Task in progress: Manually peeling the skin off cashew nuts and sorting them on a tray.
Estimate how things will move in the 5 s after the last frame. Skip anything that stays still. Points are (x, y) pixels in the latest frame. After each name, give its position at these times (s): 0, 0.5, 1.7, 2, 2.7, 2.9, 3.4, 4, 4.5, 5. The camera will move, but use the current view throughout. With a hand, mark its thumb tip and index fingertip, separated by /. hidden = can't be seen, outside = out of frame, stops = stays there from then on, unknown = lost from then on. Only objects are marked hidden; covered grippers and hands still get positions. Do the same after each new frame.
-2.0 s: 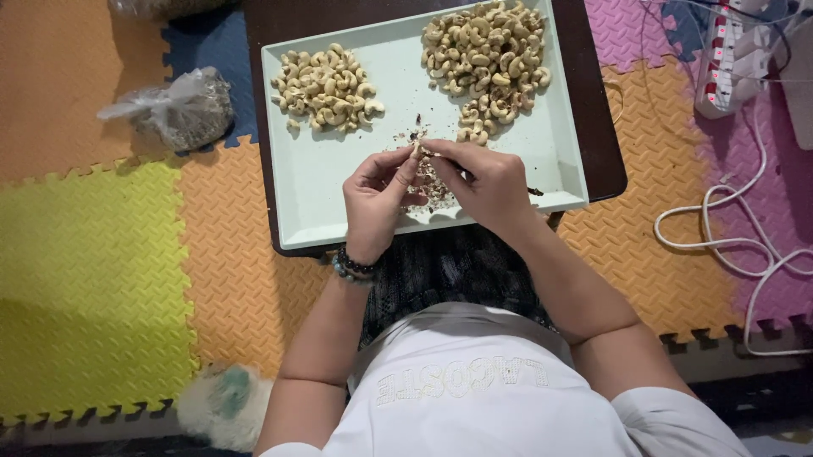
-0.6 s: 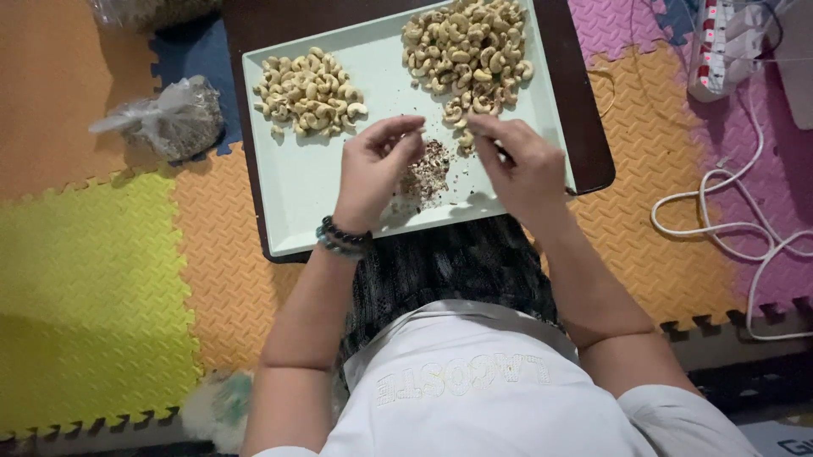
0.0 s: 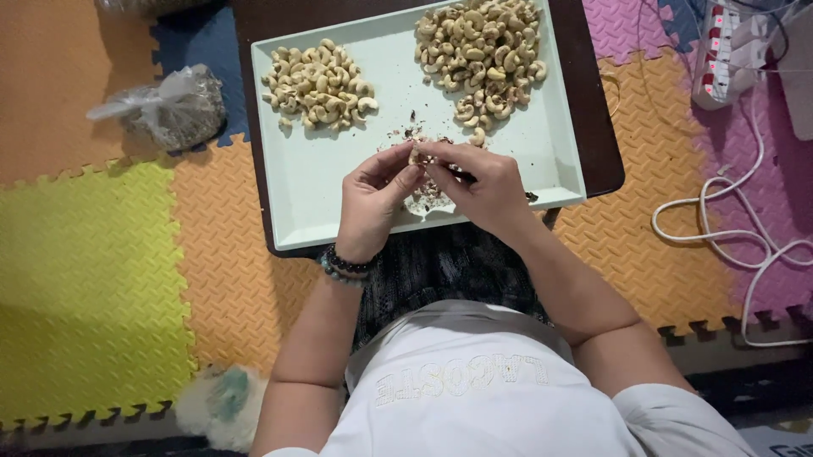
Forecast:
left hand: (420, 166)/(413, 144) (415, 167)/(411, 151) (414, 165)/(406, 148) (418, 168)/(406, 147) (419, 167)/(404, 149) (418, 163)/(399, 142) (423, 176)/(407, 147) (419, 172)/(398, 138) (423, 177)/(400, 138) (419, 180)/(390, 129)

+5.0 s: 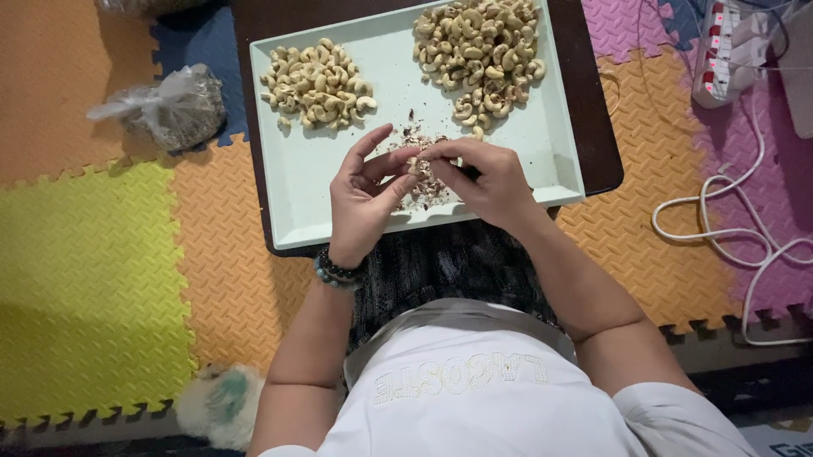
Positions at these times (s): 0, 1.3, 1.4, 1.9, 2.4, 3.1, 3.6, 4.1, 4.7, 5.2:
small black-handled knife: (476, 175) (530, 152) (540, 148) (549, 150) (498, 160) (481, 166) stops
cashew nut: hidden hidden hidden hidden (433, 133) (421, 151) (420, 150) (417, 149) stops
left hand: (418, 177)/(388, 126) (339, 104)/(331, 60) (354, 96)/(360, 64) (460, 112)/(459, 105) (425, 141)/(429, 122) (412, 153)/(416, 143) (422, 158)/(417, 141) (416, 160)/(415, 143) (418, 160)/(411, 141) (415, 160)/(407, 138)
right hand: (435, 160)/(425, 154) (499, 143)/(486, 126) (507, 139)/(493, 120) (516, 136)/(510, 113) (457, 143)/(446, 129) (433, 149)/(419, 136) (435, 146)/(419, 137) (429, 150)/(418, 139) stops

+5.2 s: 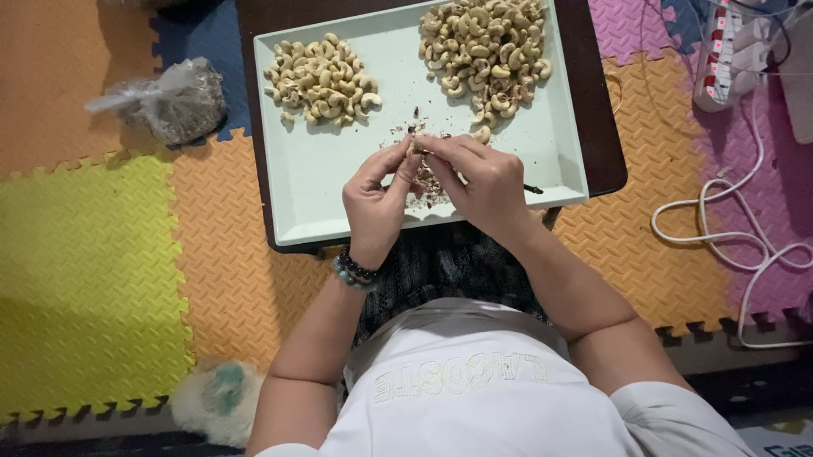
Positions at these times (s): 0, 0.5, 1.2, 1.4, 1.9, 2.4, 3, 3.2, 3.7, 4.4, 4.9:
small black-handled knife: (479, 170) (479, 167) (476, 169) (476, 167) (477, 170) (481, 165) (477, 171) (476, 171) (475, 170) (537, 156) (558, 149)
left hand: (417, 159)/(410, 137) (405, 153)/(404, 134) (405, 150)/(408, 152) (407, 151)/(411, 153) (406, 150)/(409, 152) (391, 145)/(402, 155) (406, 150)/(405, 153) (411, 152)/(406, 147) (409, 151)/(399, 149) (333, 95)/(326, 80) (460, 87)/(455, 84)
right hand: (434, 151)/(415, 137) (436, 143)/(423, 136) (427, 151)/(416, 143) (429, 149)/(417, 142) (426, 157)/(414, 149) (442, 144)/(426, 136) (432, 158)/(419, 144) (433, 153)/(418, 139) (435, 151)/(423, 133) (497, 126)/(490, 116) (525, 117)/(518, 98)

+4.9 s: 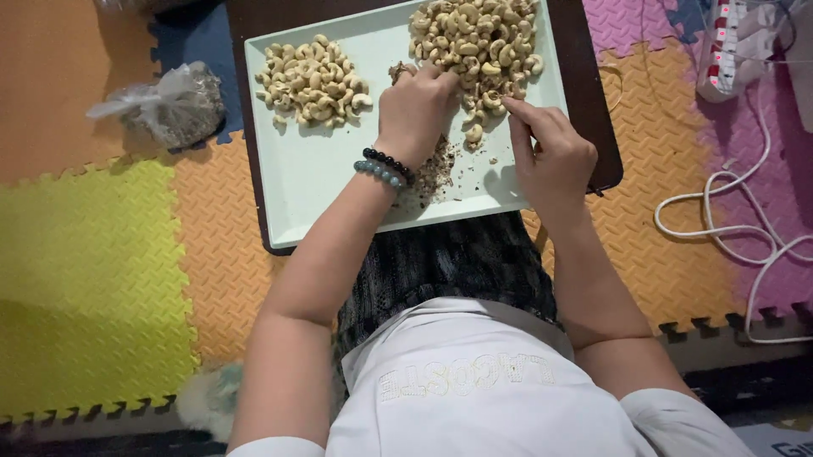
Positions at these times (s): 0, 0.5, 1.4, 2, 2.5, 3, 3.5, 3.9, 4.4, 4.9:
small black-handled knife: (549, 150) (483, 159) (466, 166) stops
cashew nut: hidden (418, 133) (404, 151) (403, 151) (403, 151) (401, 148) (403, 148) (404, 149) (404, 151) (401, 145)
left hand: (452, 89)/(448, 87) (417, 149)/(415, 121) (408, 164)/(401, 143) (409, 163)/(403, 142) (411, 162)/(402, 140) (409, 161)/(402, 140) (408, 162)/(403, 140) (408, 162)/(401, 141) (410, 161)/(403, 140) (401, 156)/(400, 132)
right hand: (515, 118)/(507, 100) (436, 141)/(429, 125) (417, 155)/(406, 147) (420, 151)/(405, 142) (415, 154)/(406, 147) (416, 158)/(405, 149) (422, 145)/(410, 137) (417, 153)/(406, 145) (422, 158)/(406, 151) (417, 157)/(407, 140)

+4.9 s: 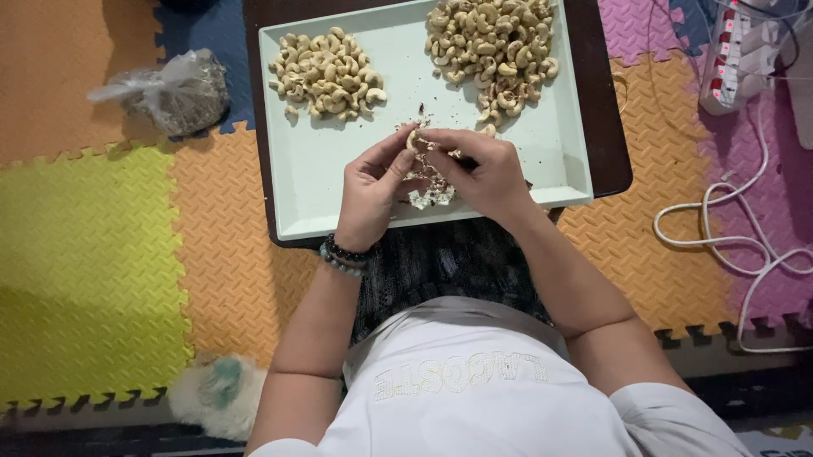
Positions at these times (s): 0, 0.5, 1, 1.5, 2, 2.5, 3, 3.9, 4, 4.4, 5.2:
left hand: (412, 150)/(410, 127) (413, 155)/(414, 136) (413, 157)/(410, 139) (422, 159)/(415, 144) (407, 150)/(410, 130) (414, 158)/(411, 135) (409, 150)/(414, 141) (402, 151)/(406, 134) stops

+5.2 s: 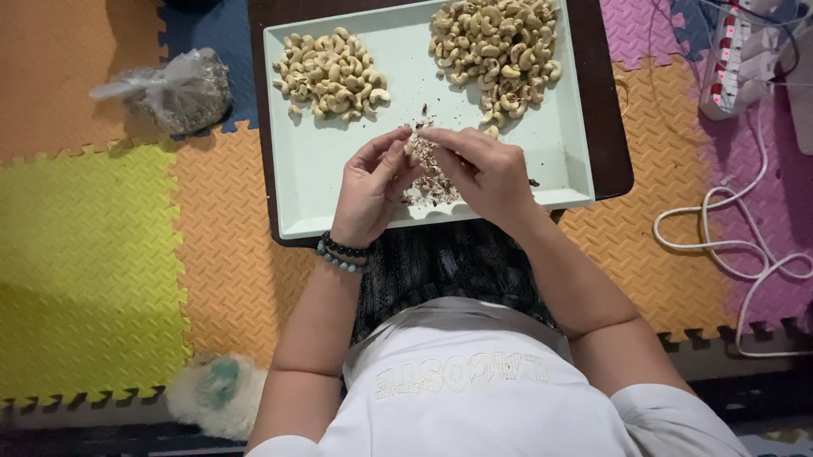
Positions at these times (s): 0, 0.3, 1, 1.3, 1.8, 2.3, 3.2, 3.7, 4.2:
small black-handled knife: (478, 160) (475, 164) (472, 161) (472, 160) (485, 155) (545, 152) (554, 148) (491, 167) (510, 158)
cashew nut: (409, 147) (409, 145) (406, 145) (408, 145) (410, 146) (372, 114) hidden hidden hidden
cashew nut: hidden hidden hidden hidden hidden hidden (472, 107) (433, 150) (408, 135)
left hand: (399, 144)/(407, 133) (398, 143)/(411, 145) (397, 142)/(410, 130) (398, 142)/(408, 131) (403, 145)/(406, 126) (364, 116)/(364, 115) (470, 118)/(472, 96) (430, 160)/(426, 138) (411, 146)/(404, 126)
right hand: (434, 146)/(421, 136) (432, 148)/(418, 138) (424, 148)/(410, 137) (429, 143)/(414, 136) (444, 136)/(433, 124) (511, 117)/(503, 112) (523, 112)/(512, 100) (447, 149)/(439, 140) (468, 139)/(460, 129)

